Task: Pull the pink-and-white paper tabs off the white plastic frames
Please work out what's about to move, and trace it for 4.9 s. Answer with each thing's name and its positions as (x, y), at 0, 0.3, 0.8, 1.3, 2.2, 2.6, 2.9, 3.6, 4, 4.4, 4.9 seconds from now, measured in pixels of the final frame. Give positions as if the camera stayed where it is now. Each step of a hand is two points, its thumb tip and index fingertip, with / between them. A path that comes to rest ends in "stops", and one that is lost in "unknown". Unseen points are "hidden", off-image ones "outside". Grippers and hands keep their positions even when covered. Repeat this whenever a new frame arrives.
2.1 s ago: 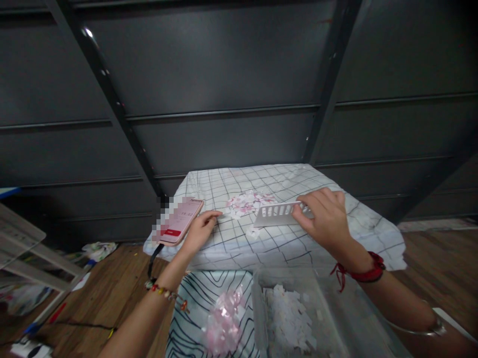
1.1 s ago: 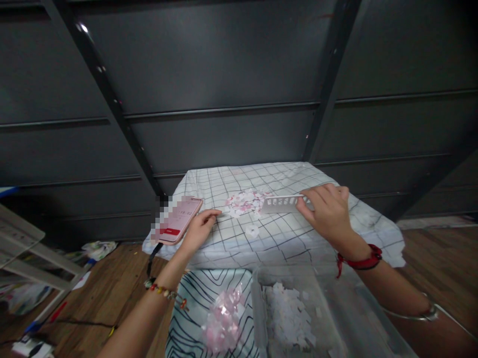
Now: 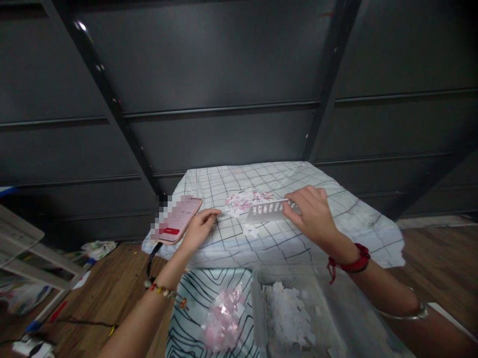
white slotted plastic frame: (272, 212) (282, 209) (288, 205) (282, 211) (290, 207) (292, 206) (287, 215) (277, 211) (272, 217) (290, 220) (300, 216)
right hand: (287, 201)/(287, 203) (296, 200)/(297, 202) (301, 196)/(302, 199) (295, 202)/(297, 204) (305, 200)/(306, 200) (306, 200)/(308, 200) (303, 207)/(304, 209) (292, 205)/(292, 205) (291, 210)/(291, 212) (309, 209)/(308, 211) (320, 205)/(321, 209)

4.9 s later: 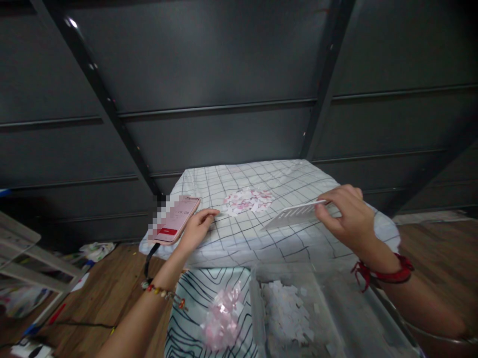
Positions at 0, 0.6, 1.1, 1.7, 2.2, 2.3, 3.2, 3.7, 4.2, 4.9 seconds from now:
white slotted plastic frame: (297, 215) (313, 233) (280, 245) (282, 206) (253, 203) (253, 206) (251, 201) (256, 201) (255, 206) (262, 209)
right hand: (316, 204)/(317, 207) (336, 239)/(339, 236) (306, 251)/(302, 248) (302, 202)/(301, 203) (268, 196)/(266, 200) (268, 197)/(267, 201) (263, 194)/(263, 196) (270, 193)/(269, 197) (269, 196)/(269, 201) (277, 201)/(277, 204)

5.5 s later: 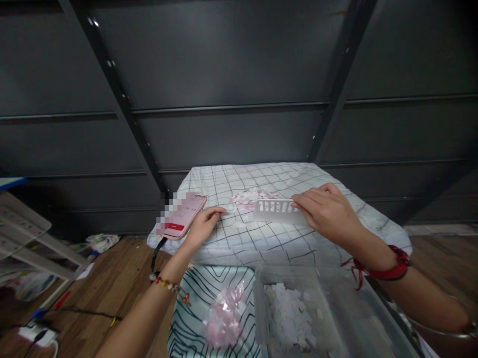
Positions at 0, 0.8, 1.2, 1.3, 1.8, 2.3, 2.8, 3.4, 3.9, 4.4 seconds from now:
white slotted plastic frame: (278, 210) (260, 210) (264, 208) (257, 210) (272, 210) (279, 214) (285, 213) (277, 218) (302, 228) (301, 228)
right hand: (293, 202)/(293, 205) (278, 203)/(276, 205) (282, 201)/(278, 200) (275, 200)/(271, 202) (290, 200)/(284, 200) (301, 204)/(296, 206) (304, 206)/(300, 206) (298, 209)/(294, 210) (320, 212)/(315, 213) (320, 213)/(314, 213)

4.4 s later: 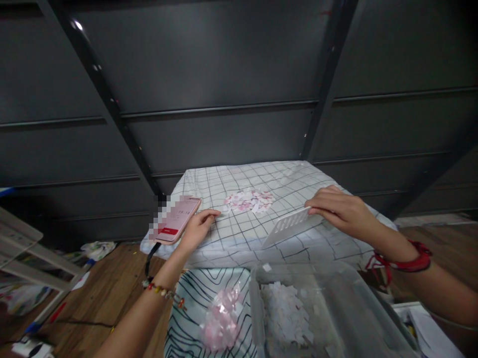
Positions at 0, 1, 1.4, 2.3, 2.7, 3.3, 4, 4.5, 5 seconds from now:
white slotted plastic frame: (292, 227) (272, 174) (273, 180) (274, 189) (275, 187) (282, 199) (280, 202) (281, 204) (263, 203)
left hand: (213, 216)/(220, 214) (218, 190)/(223, 187) (220, 196)/(221, 192) (218, 197)/(221, 199) (218, 197)/(221, 199) (218, 199)/(221, 198) (220, 202)/(222, 201) (223, 215)/(217, 201) (222, 216)/(217, 202)
right hand: (309, 211)/(304, 211) (287, 166)/(282, 164) (288, 173)/(283, 170) (288, 177)/(281, 174) (289, 171)/(284, 171) (296, 187)/(293, 188) (296, 190)/(293, 190) (298, 192)/(295, 192) (281, 192)/(278, 192)

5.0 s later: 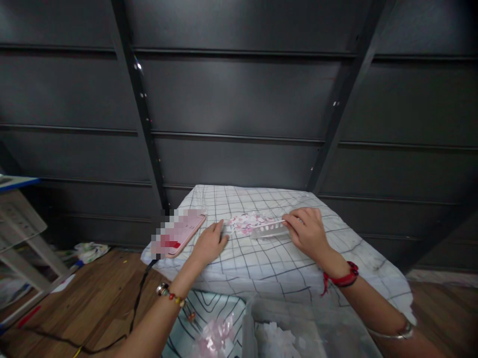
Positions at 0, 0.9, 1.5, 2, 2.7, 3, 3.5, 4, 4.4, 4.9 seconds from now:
white slotted plastic frame: (269, 230) (281, 236) (292, 240) (270, 259) (287, 237) (288, 244) (278, 266) (284, 230) (288, 234) (290, 233)
left hand: (226, 235)/(223, 221) (226, 235)/(225, 224) (226, 235)/(227, 227) stops
right hand: (287, 221)/(284, 221) (301, 228)/(297, 229) (309, 233)/(307, 233) (290, 256)/(292, 264) (307, 231)/(309, 233) (308, 240)/(310, 243) (301, 263)/(303, 265) (302, 225)/(302, 226) (305, 226)/(306, 228) (306, 225)/(307, 228)

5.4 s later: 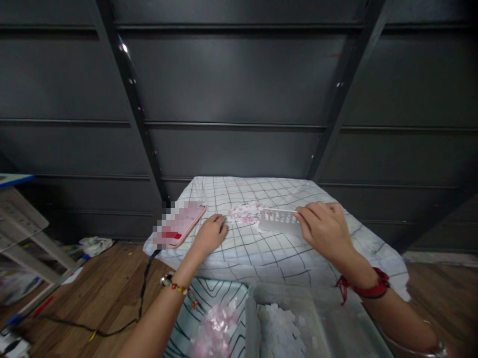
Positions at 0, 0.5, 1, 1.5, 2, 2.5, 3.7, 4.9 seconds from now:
white slotted plastic frame: (280, 221) (277, 224) (270, 234) (266, 251) (280, 220) (280, 221) (278, 225) (268, 231)
right hand: (297, 214)/(297, 215) (292, 215)/(292, 216) (289, 224)/(289, 226) (288, 243)/(286, 246) (296, 215)/(297, 217) (297, 215)/(297, 217) (297, 217)/(296, 219) (285, 224)/(283, 224)

